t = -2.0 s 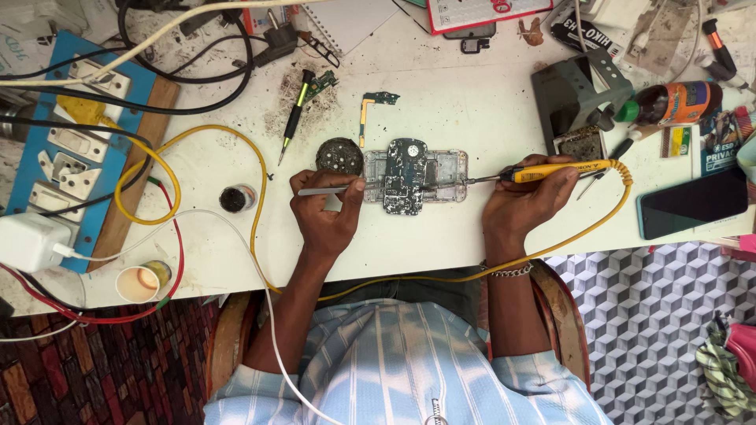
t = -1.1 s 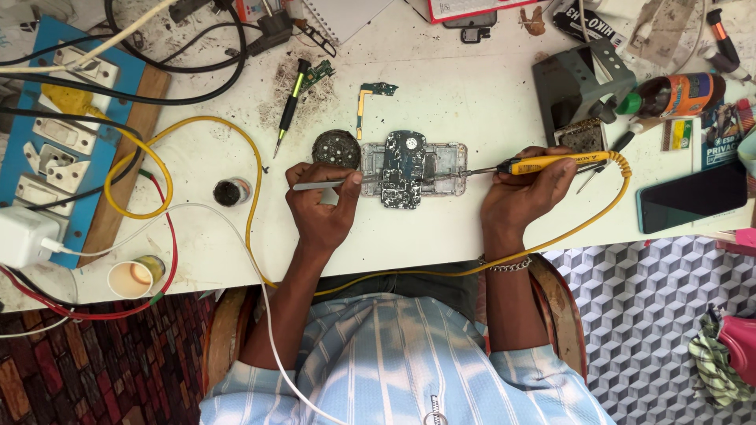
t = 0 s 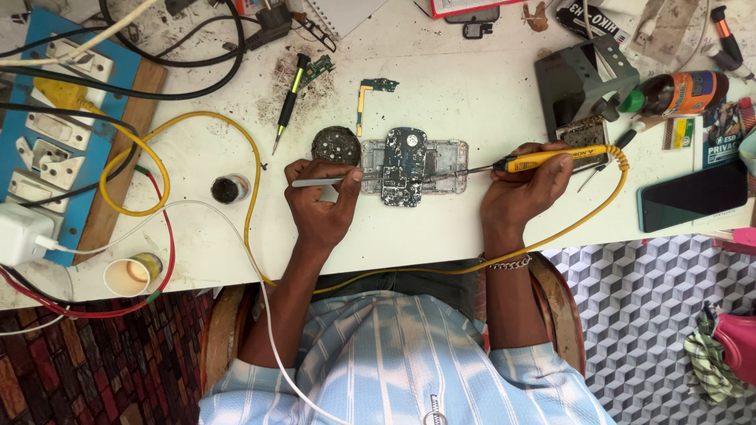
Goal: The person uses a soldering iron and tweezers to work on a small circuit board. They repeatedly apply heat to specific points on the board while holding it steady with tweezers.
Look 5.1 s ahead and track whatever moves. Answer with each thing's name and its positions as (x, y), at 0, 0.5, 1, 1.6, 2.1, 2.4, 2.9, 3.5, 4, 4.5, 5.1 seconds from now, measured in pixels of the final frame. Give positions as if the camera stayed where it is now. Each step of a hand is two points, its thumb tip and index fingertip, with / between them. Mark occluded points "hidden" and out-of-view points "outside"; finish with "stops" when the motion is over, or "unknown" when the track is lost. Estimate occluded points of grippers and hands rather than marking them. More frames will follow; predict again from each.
right hand: (571, 159)/(549, 146) (572, 160)/(549, 147) (580, 161)/(553, 147) (583, 163)/(556, 150) (578, 159)/(552, 148) (578, 158)/(552, 148) (587, 161)/(557, 151) (582, 162)/(555, 149) (586, 165)/(556, 153) stops

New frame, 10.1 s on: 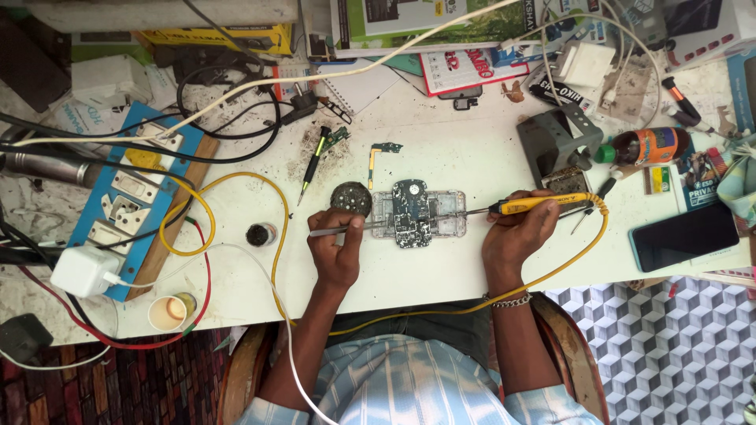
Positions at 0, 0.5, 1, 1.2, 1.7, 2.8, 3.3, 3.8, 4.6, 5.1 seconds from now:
metal tweezers: (345, 229) (346, 228) (346, 233) (354, 236) stops
left hand: (362, 219)/(360, 224) (364, 219)/(360, 224) (368, 227)/(364, 227) (380, 232)/(373, 228) stops

